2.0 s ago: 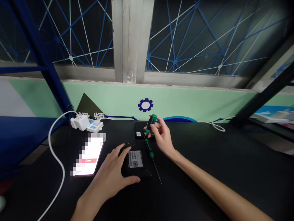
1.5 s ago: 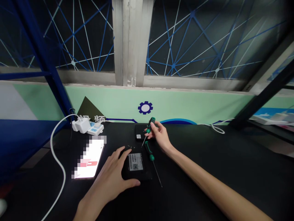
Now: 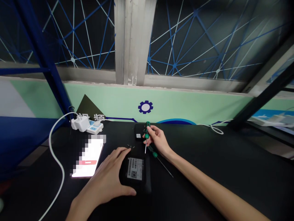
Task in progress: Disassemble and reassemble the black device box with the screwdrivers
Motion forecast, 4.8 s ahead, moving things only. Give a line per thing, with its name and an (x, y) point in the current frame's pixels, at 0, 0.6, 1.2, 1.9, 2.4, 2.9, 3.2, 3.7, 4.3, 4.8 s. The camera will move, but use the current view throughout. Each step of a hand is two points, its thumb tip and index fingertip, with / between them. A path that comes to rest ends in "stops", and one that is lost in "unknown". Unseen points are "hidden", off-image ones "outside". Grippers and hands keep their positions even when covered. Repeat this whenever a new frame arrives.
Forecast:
green and black screwdriver: (147, 136) (148, 133) (158, 144) (161, 158) (163, 163) stops
green and black screwdriver: (156, 155) (156, 155) (156, 155) (151, 156) (154, 158) (163, 182) stops
black device cover with white label: (136, 170) (134, 164) (136, 161) (136, 160) (136, 160) (135, 160) (136, 160) (137, 158) (147, 134) (146, 134)
black device box base: (144, 183) (141, 177) (141, 174) (136, 174) (136, 174) (136, 174) (136, 174) (134, 176) (136, 172) (136, 172)
left hand: (131, 191)/(131, 149) (132, 180)/(130, 148) (135, 175)/(130, 148) (121, 158)/(125, 146) (120, 159)/(124, 146) stops
right hand: (147, 127)/(147, 129) (150, 126)/(150, 126) (151, 135)/(148, 130) (146, 143)/(153, 143) (148, 144)/(155, 146) (143, 175)/(138, 154) (144, 183)/(135, 153) (146, 175)/(144, 155) (147, 143)/(157, 139) (147, 143)/(157, 141)

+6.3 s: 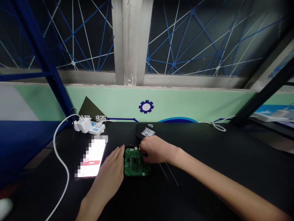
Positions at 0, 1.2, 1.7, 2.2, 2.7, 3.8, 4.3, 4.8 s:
black device cover with white label: (147, 132) (147, 132) (147, 132) (147, 132) (147, 132) (147, 134) (146, 134) (142, 143)
black device box base: (138, 171) (137, 163) stops
green circuit board: (137, 163) (151, 140) (151, 143) (144, 152) (139, 159) (137, 164) stops
left hand: (120, 162)/(124, 147) (123, 160)/(125, 146) (122, 160)/(124, 146) (122, 159)/(124, 146) (119, 161)/(125, 146) (122, 159)/(124, 147) (123, 159)/(125, 147) (122, 155)/(124, 144)
right hand: (146, 156)/(147, 156) (150, 141)/(151, 141) (149, 144)/(151, 144) (145, 151)/(147, 151) (146, 156)/(146, 155) (145, 141)/(149, 130) (143, 142)/(149, 129) (144, 157)/(147, 140)

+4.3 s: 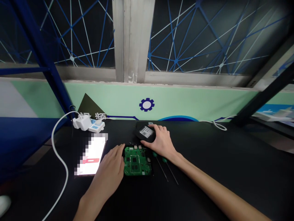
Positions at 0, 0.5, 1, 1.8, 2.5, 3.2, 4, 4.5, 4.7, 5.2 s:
black device cover with white label: (147, 132) (142, 141) (138, 157) (137, 158) stops
left hand: (122, 157)/(125, 145) (122, 153)/(124, 142) (123, 151)/(125, 145) (125, 154)/(124, 145) (130, 159)/(126, 145) (132, 166)/(124, 145) (133, 167)/(124, 145) (132, 160)/(125, 145) stops
right hand: (143, 140)/(149, 127) (144, 155)/(148, 139) (144, 176)/(148, 155) (143, 180)/(145, 160) (144, 177)/(150, 164) (144, 179)/(150, 164) (151, 152)/(150, 143) (155, 152)/(152, 138) (155, 154)/(154, 140) (154, 159)/(148, 136)

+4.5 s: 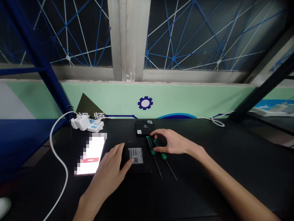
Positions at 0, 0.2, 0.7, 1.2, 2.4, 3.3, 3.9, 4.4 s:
green and black screwdriver: (153, 153) (153, 153) (153, 152) (152, 148) (150, 133) (147, 135) (146, 134) (149, 131)
black device box base: (138, 170) (138, 170) (138, 170) (138, 170) (142, 174) (143, 174) (142, 172) (140, 169)
left hand: (132, 158)/(125, 144) (131, 157)/(125, 144) (131, 157)/(125, 143) (131, 158)/(125, 143) (135, 169)/(126, 144) (135, 169)/(126, 144) (135, 166)/(125, 143) (134, 161)/(125, 143)
right hand: (154, 150)/(151, 136) (154, 152)/(153, 138) (153, 157)/(147, 134) (152, 150)/(151, 132) (150, 131)/(158, 125) (147, 134)/(154, 128) (147, 134)/(152, 129) (151, 130)/(157, 126)

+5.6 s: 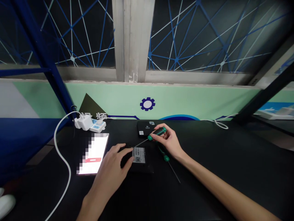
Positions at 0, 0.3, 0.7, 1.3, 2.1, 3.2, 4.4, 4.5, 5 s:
green and black screwdriver: (151, 138) (150, 138) (150, 137) (148, 137) (151, 135) (149, 139) (157, 138) (156, 138) (159, 135)
right hand: (151, 134)/(156, 131) (151, 134)/(156, 130) (150, 134)/(156, 131) (150, 134)/(155, 131) (153, 132)/(158, 130) (150, 136)/(155, 133) (158, 133)/(164, 130) (157, 133)/(163, 130) (161, 131)/(166, 128)

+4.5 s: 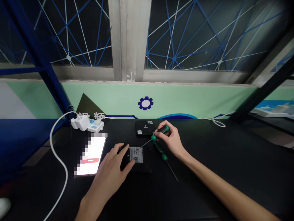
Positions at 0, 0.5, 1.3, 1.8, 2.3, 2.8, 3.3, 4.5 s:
green and black screwdriver: (154, 138) (157, 135) (160, 133) (157, 134) (152, 138) (147, 141) (154, 134) (156, 136)
black device cover with white label: (137, 157) (137, 156) (137, 157) (137, 156) (137, 155) (137, 153) stops
black device box base: (139, 169) (139, 169) (139, 170) (139, 169) (139, 167) (141, 164) (140, 161) (140, 161)
right hand: (155, 133)/(160, 130) (158, 130)/(164, 127) (163, 129)/(167, 125) (159, 130)/(165, 126) (153, 133)/(159, 130) (148, 136)/(154, 133) (155, 129)/(161, 128) (156, 129)/(160, 127)

